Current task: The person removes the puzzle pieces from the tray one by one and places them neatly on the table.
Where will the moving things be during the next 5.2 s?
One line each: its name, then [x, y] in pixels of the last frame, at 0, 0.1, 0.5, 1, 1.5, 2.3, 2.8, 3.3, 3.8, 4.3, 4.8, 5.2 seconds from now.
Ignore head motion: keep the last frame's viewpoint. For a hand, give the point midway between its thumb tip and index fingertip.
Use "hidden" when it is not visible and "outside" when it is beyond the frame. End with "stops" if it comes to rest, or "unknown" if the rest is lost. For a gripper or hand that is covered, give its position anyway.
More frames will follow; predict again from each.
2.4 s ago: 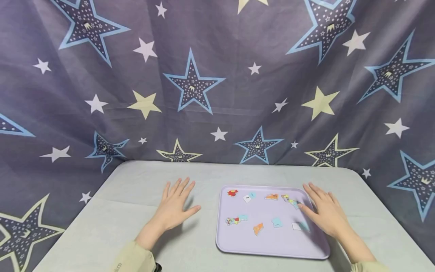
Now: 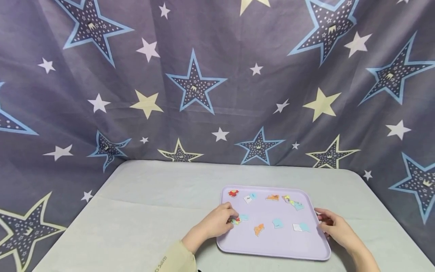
multicolored cartoon puzzle piece with blue end: [239, 220] [239, 220] [239, 220] [238, 221] [233, 213] [219, 202] [209, 199] [206, 198] stops
left hand: [231, 220] [231, 220] [230, 220] [229, 220] [224, 211] [211, 201] [202, 199] [198, 197] stops

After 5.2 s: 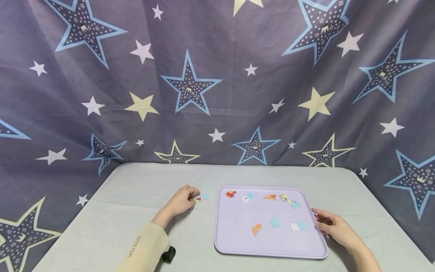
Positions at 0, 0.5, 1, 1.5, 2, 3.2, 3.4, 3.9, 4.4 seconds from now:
left hand: [193, 197] [206, 198] [227, 207] [247, 220] [252, 225] [254, 232] stops

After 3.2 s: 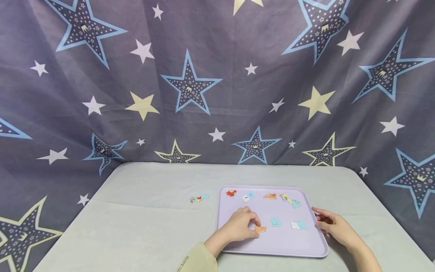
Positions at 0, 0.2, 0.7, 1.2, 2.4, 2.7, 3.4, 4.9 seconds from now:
orange puzzle piece: [260, 229] [260, 229] [257, 229] [258, 230] [236, 212] [226, 206] [201, 200] [181, 199]
left hand: [255, 231] [254, 231] [252, 229] [252, 230] [232, 212] [223, 206] [199, 200] [179, 197]

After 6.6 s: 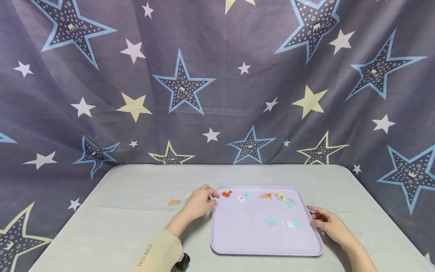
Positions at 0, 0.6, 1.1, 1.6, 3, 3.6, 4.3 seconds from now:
light blue puzzle piece: [271, 222] [271, 222] [271, 222] [271, 222] [270, 222] [270, 222] [254, 211]
left hand: [213, 199] [239, 207] [257, 213] [265, 217] [267, 221] [266, 221] [250, 210]

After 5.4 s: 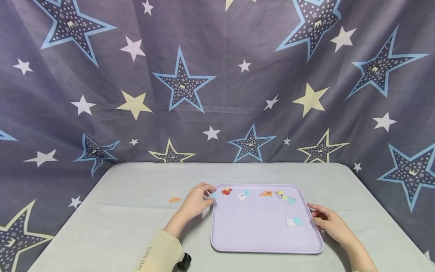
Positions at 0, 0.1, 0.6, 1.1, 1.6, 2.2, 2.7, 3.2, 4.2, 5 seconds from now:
light blue puzzle piece: [214, 196] [210, 196] [199, 198] [185, 196] [176, 196] [165, 198] [165, 198] [165, 199] hidden [164, 199]
left hand: [211, 194] [208, 194] [197, 197] [183, 195] [173, 195] [162, 197] [162, 197] [162, 198] [169, 194] [219, 196]

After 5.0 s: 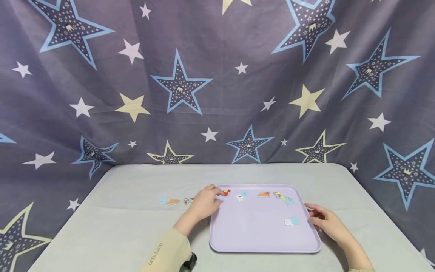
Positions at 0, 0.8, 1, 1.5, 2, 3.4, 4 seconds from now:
white and blue rectangular puzzle piece: [292, 221] [292, 221] [292, 221] [292, 221] [294, 223] [264, 212] [239, 202]
left hand: [218, 197] [262, 215] [271, 218] [286, 222] [286, 222] [257, 211] [233, 202]

